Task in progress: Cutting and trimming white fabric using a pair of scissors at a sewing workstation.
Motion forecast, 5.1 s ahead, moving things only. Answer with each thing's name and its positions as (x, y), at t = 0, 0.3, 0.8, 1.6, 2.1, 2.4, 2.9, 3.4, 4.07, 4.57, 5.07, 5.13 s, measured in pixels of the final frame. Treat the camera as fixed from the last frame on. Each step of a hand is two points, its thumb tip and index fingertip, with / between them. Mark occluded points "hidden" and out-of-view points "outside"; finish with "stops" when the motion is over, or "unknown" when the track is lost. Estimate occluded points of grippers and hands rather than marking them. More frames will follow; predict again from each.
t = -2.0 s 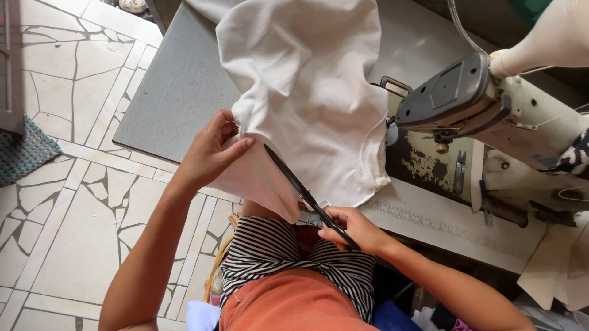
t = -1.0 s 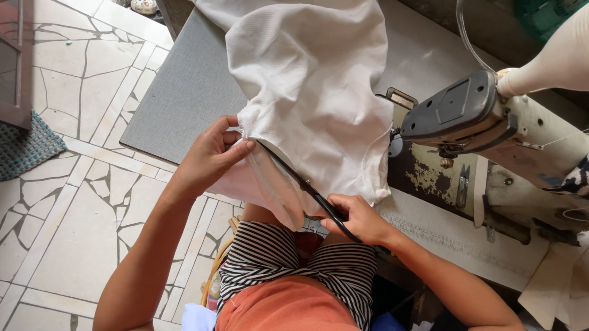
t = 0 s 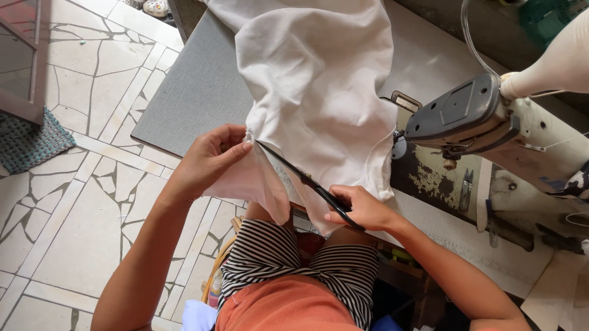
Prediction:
black scissors: (310, 183) (301, 181) (297, 190) (301, 196) (297, 199) (292, 192) (300, 203) (483, 291) (448, 223) (463, 203) stops
large white garment: (318, 97) (315, 96) (313, 99) (313, 106) (314, 110) (315, 105) (318, 112) (318, 112) (278, 70) (270, 63) (299, 52) (297, 62)
small white fabric piece: (250, 182) (246, 182) (243, 183) (245, 188) (246, 194) (243, 194) (246, 202) (396, 250) (478, 196) stops
left hand: (256, 145)/(257, 132) (241, 150)/(237, 138) (239, 150)/(243, 152) (251, 168)/(250, 169) (257, 173)/(256, 174) (258, 175)/(257, 176) (258, 186)/(260, 185) (425, 216)/(430, 208) (206, 108)/(199, 91) (324, 76)/(307, 73) outside outside
right hand: (327, 216)/(335, 211) (320, 215)/(329, 209) (311, 227)/(320, 222) (323, 229)/(330, 227) (308, 233)/(318, 225) (304, 227)/(315, 219) (317, 240)/(324, 238) (448, 312)/(456, 323) (436, 252)/(447, 258) (445, 233)/(458, 232) (366, 179)/(370, 160) (331, 152)/(346, 116)

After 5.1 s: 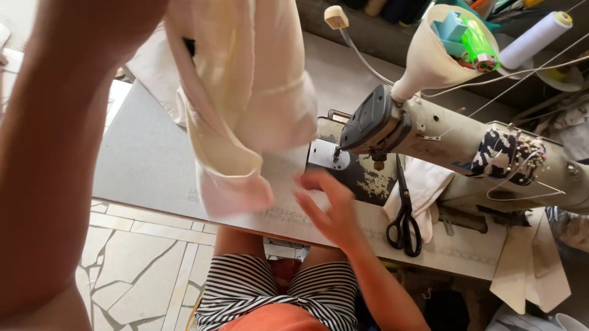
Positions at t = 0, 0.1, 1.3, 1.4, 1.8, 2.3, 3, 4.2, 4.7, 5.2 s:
black scissors: (405, 204) (405, 204) (405, 204) (405, 204) (402, 206) (341, 285) (301, 275) (303, 280) stops
large white garment: (235, 92) (234, 101) (227, 141) (227, 141) (228, 149) (228, 155) stops
left hand: (112, 17)/(105, 19) (100, 22)/(94, 24) (266, 239)/(282, 220) (274, 237)/(284, 218) (280, 233)/(281, 227) (282, 233)/(280, 229) (276, 232)/(285, 228) (275, 230)/(284, 230) stops
right hand: (293, 195)/(296, 177) (258, 176)/(266, 142) (405, 231)/(409, 221) (409, 235)/(412, 228) (393, 237)/(410, 230) (352, 328)/outside (301, 316)/(309, 330) (301, 324)/outside (300, 323)/outside (301, 323)/outside

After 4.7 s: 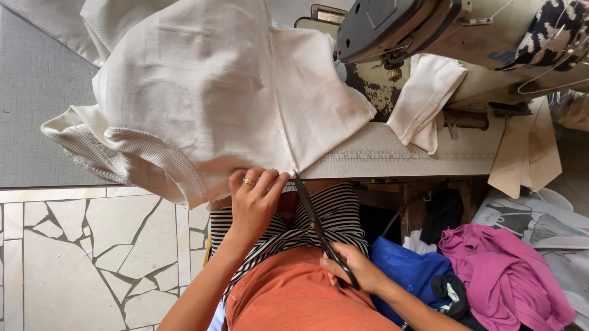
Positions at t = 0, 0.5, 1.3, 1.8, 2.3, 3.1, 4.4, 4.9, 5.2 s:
black scissors: (318, 228) (320, 225) (322, 227) (330, 234) (327, 228) (320, 222) (306, 197) (302, 196) (302, 187)
left hand: (280, 174)/(284, 175) (277, 173)/(284, 176) (284, 176)/(288, 175) (280, 176)/(287, 177) (285, 178)/(291, 179) (286, 181)/(292, 182) (283, 193)/(291, 194) (283, 201)/(289, 199) (264, 177)/(267, 169)
right hand: (320, 260)/(327, 266) (320, 258)/(332, 262) (331, 261)/(342, 269) (335, 271)/(349, 273) (328, 260)/(342, 264) (324, 257)/(333, 265) (308, 235)/(318, 241) (305, 234)/(314, 238) (306, 228)/(314, 231)

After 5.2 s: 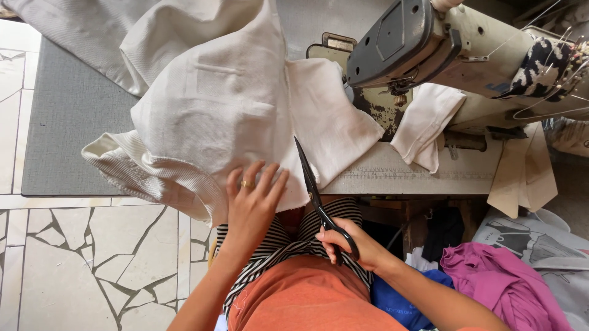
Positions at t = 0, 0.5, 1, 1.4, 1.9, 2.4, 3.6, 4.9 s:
black scissors: (315, 197) (312, 194) (307, 181) (306, 178) (302, 165) (301, 160) (304, 143) (313, 161)
large white garment: (212, 110) (212, 111) (210, 111) (210, 111) (211, 111) (212, 110) (213, 105) (219, 100)
left hand: (282, 185)/(284, 178) (280, 185)/(279, 181) (279, 186)/(280, 183) (279, 187)/(280, 182) (281, 188)/(279, 183) (281, 187)/(281, 182) (268, 142)/(266, 117) (308, 76)/(298, 71)
right hand: (318, 237)/(325, 239) (313, 232)/(318, 238) (308, 215)/(311, 224) (307, 214)/(312, 222) (303, 197)/(308, 211) (304, 193)/(310, 204) (302, 171)/(304, 183) (308, 197)/(318, 206)

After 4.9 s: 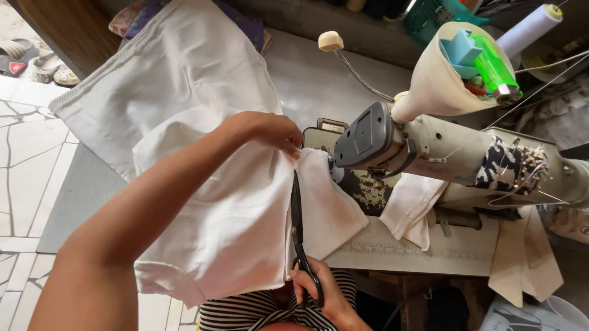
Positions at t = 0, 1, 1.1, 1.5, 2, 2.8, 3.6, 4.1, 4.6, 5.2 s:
black scissors: (296, 234) (299, 223) (299, 225) (299, 225) (298, 231) (296, 326) (319, 275) (310, 321) (308, 322) (306, 326)
large white garment: (216, 175) (225, 166) (225, 167) (224, 172) (223, 180) (210, 173) (226, 194) (233, 201) stops
left hand: (296, 158)/(289, 152) (310, 148)/(290, 152) (307, 145)/(288, 152) (303, 151)/(289, 157) (303, 161)/(281, 163) (321, 211)/(304, 184) (206, 274)/(205, 245) (240, 273)/(240, 249) (266, 274)/(259, 252) (271, 277)/(269, 265)
right hand: (289, 270)/(298, 280) (289, 260)/(301, 275) (290, 261)/(302, 276) (289, 262)/(301, 276) (292, 269)/(307, 282) outside (318, 306)/(330, 326) outside outside outside

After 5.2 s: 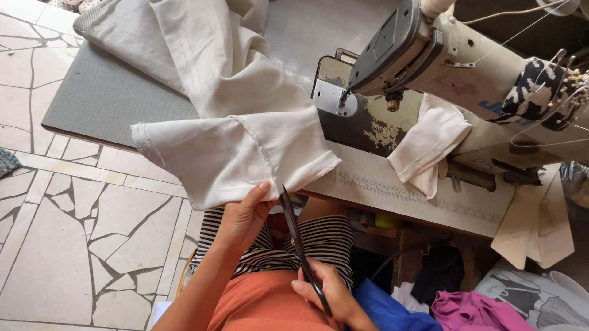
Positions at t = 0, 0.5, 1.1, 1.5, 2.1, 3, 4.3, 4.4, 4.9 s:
black scissors: (297, 243) (295, 240) (298, 246) (294, 245) (292, 235) (289, 221) (289, 210) (290, 211) (295, 207)
left hand: (267, 183)/(267, 175) (269, 183)/(268, 171) (266, 188)/(262, 177) (264, 190)/(260, 166) (265, 192)/(267, 178) (263, 201)/(267, 194) (260, 207)/(262, 192) stops
right hand: (291, 282)/(303, 285) (288, 278)/(301, 283) (298, 282)/(309, 292) (289, 285)/(303, 290) (289, 275)/(302, 282) (287, 262)/(302, 267) (294, 249)/(313, 252) (296, 248)/(315, 252) (306, 242)/(322, 247)

